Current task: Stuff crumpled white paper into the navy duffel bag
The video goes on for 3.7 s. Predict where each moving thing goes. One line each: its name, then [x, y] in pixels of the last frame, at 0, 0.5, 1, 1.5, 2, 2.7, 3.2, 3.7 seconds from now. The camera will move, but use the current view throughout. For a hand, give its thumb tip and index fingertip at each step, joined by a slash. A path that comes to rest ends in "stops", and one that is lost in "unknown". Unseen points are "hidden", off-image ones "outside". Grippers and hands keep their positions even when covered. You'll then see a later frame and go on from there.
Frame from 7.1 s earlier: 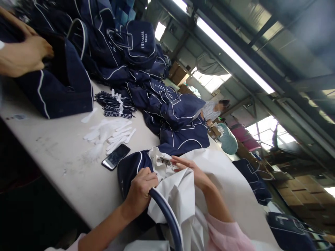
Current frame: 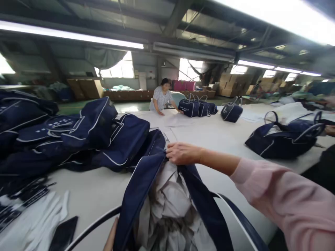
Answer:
crumpled white paper: [169, 213] [169, 213] [143, 212] [150, 209] [132, 204] [129, 197] [132, 196] [135, 196]
navy duffel bag with white piping: [170, 206] [141, 212] [146, 213] [149, 202] [140, 212] [134, 207] [127, 212] [130, 213]
right hand: [170, 156]/[176, 157] [115, 218]/[104, 231] [146, 191]/[149, 193] [129, 174]/[133, 167] [116, 222]/[118, 214] [110, 220]/[116, 203] unknown

